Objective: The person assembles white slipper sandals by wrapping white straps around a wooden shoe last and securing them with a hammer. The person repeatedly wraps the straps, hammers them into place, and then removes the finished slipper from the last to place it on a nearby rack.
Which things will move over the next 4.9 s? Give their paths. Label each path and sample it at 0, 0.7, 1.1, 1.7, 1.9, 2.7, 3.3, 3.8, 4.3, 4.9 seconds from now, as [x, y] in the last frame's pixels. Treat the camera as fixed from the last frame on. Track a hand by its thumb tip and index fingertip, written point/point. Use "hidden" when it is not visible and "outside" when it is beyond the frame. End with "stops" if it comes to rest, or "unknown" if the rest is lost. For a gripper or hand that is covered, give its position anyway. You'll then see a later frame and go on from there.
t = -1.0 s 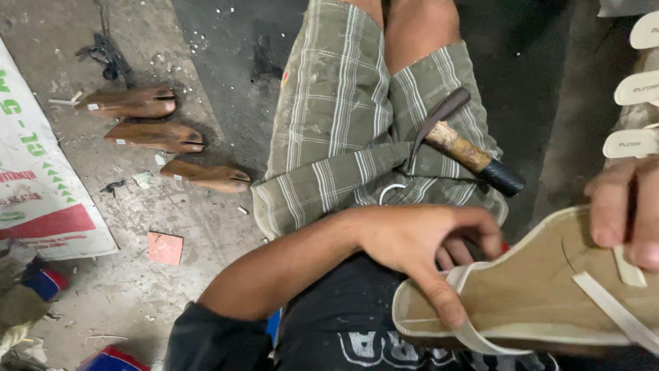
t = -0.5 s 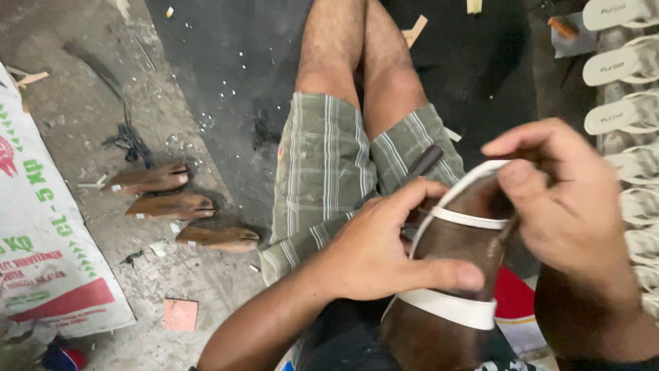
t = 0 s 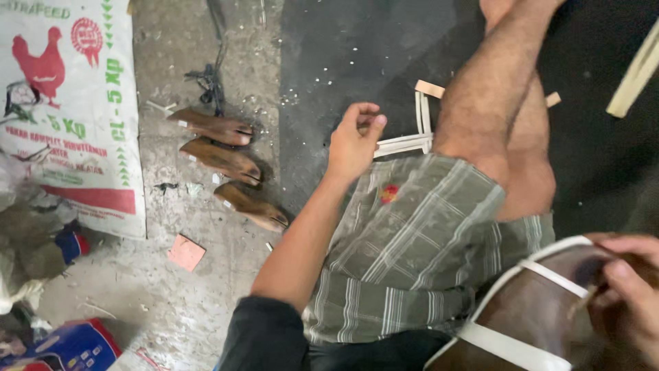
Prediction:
wooden shoe last with white sandal: [535, 314] [519, 310] [460, 338] outside outside outside outside outside outside outside
bundle of white straps: [399, 145] [355, 139] [394, 155] [298, 71] [340, 98] [377, 164] stops
small bunch of white straps: [422, 115] [372, 119] [439, 91] [519, 103] [537, 139] [374, 79] stops
single white strap: hidden hidden hidden [528, 302] [537, 290] [542, 277] [634, 328] outside outside [430, 360]
left hand: [385, 117]/[377, 107] [351, 151]/[345, 139] [366, 228]/[361, 197] [303, 106]/[295, 106] [341, 122]/[315, 104] [461, 237]/[449, 171] outside/[481, 274] outside/[485, 318] outside/[484, 318] outside/[435, 283]
right hand: [614, 267]/[610, 250] [615, 225]/[589, 251] [502, 227]/[486, 207] [532, 286]/[513, 289] [546, 280]/[524, 282] [547, 274]/[523, 267] outside/[644, 320] outside/[543, 368] outside [495, 366]/[498, 346]

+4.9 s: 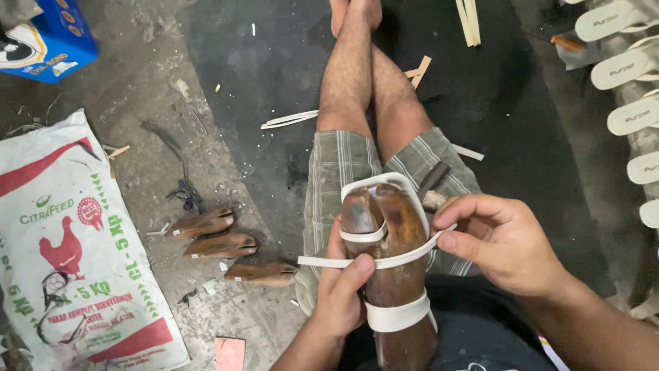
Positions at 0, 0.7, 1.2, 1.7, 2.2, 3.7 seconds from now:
wooden shoe last with white sandal: [391, 276] [388, 291] [428, 270] [469, 266] [544, 281] [433, 270]
bundle of white straps: [305, 164] [305, 164] [305, 164] [305, 164] [305, 164] [207, 105]
single white strap: [391, 262] [390, 293] [417, 266] [473, 242] [550, 306] [430, 262]
left hand: [365, 259]/[363, 205] [366, 286]/[360, 221] [426, 260]/[406, 209] [422, 237]/[431, 236] [502, 278]/[556, 229] [208, 142]/[195, 133]
right hand: [448, 240]/[443, 225] [438, 257]/[436, 249] [479, 244]/[420, 204] [504, 149]/[489, 166] [637, 204]/[609, 206] [423, 162]/[416, 170]

